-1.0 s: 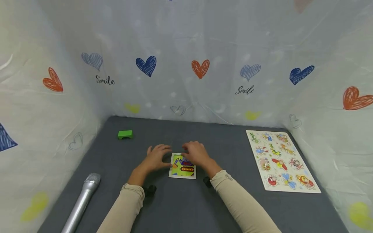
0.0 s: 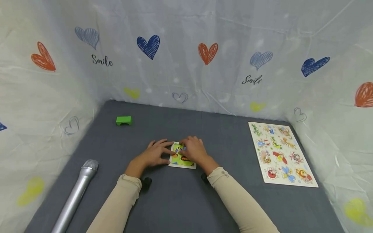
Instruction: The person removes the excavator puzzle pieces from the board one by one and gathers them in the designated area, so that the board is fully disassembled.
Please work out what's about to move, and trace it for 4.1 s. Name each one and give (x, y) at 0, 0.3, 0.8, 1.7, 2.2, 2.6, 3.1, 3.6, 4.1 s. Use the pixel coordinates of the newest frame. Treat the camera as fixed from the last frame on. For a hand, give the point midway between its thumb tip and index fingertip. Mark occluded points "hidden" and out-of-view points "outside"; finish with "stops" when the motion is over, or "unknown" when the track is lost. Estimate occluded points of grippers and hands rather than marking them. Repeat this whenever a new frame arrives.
green puzzle corner piece with excavator arm joint: (178, 147) (178, 147) (177, 147) (208, 142) (208, 146) stops
right hand: (178, 148) (177, 148) (177, 147) (208, 140) (209, 143) (194, 144) (182, 148) (180, 148) (181, 145)

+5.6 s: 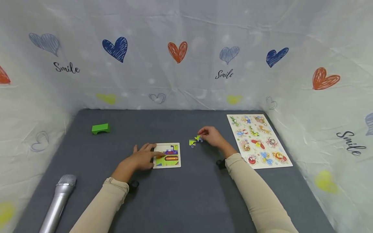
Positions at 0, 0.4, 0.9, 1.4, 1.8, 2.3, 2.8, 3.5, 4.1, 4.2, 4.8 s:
green puzzle corner piece with cab window: (174, 148) (174, 148) (174, 148) (174, 148) (175, 148) (175, 146) (200, 137) (211, 143) stops
right hand: (197, 135) (200, 139) (192, 139) (170, 151) (170, 152) (171, 146) (198, 133) (210, 138) (169, 148) (164, 151) (160, 153)

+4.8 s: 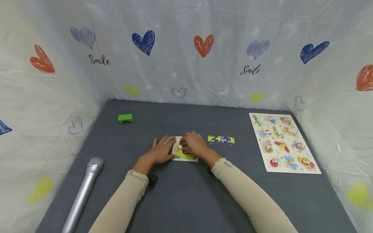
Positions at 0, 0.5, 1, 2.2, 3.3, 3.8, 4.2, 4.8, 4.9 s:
green puzzle edge piece with orange bucket: (178, 148) (179, 149) (200, 144) hidden hidden hidden (212, 148) stops
purple and orange puzzle center piece: (186, 149) (186, 149) (186, 149) (186, 149) (187, 147) (188, 146) (204, 144) (221, 147) (221, 148)
right hand: (179, 147) (178, 146) (200, 142) (189, 146) (187, 144) (187, 143) (204, 139) (221, 142) (221, 142)

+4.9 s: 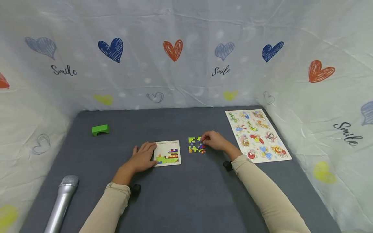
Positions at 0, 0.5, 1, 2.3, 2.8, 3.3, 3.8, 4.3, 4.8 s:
puzzle edge piece with purple body and orange track: (174, 152) (174, 152) (174, 151) (175, 153) (175, 154) (208, 138) (212, 146) stops
right hand: (201, 142) (176, 149) (173, 152) (175, 154) (174, 155) (203, 139) (211, 145) (175, 151) (158, 157)

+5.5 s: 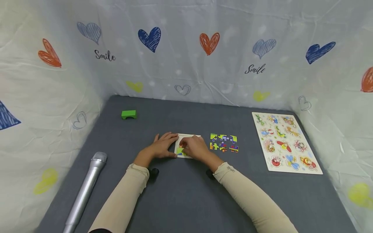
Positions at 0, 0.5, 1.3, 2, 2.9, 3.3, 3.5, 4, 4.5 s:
green puzzle corner piece with blue triangle: (180, 152) (180, 152) (214, 154) hidden hidden hidden hidden (214, 155) (214, 155)
green puzzle edge piece with track tab: (188, 152) (188, 152) (188, 152) (188, 152) (188, 152) (187, 153) (188, 153) (225, 155) (224, 157)
right hand: (180, 147) (178, 150) (213, 150) (193, 149) (189, 150) (188, 151) (190, 152) (226, 152) (224, 152)

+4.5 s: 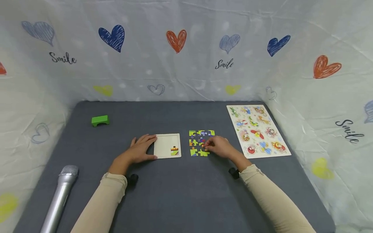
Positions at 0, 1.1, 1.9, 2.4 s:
green puzzle corner piece with track and stripe: (175, 151) (174, 152) (183, 151) (217, 151)
right hand: (203, 148) (173, 147) (183, 146) (217, 146)

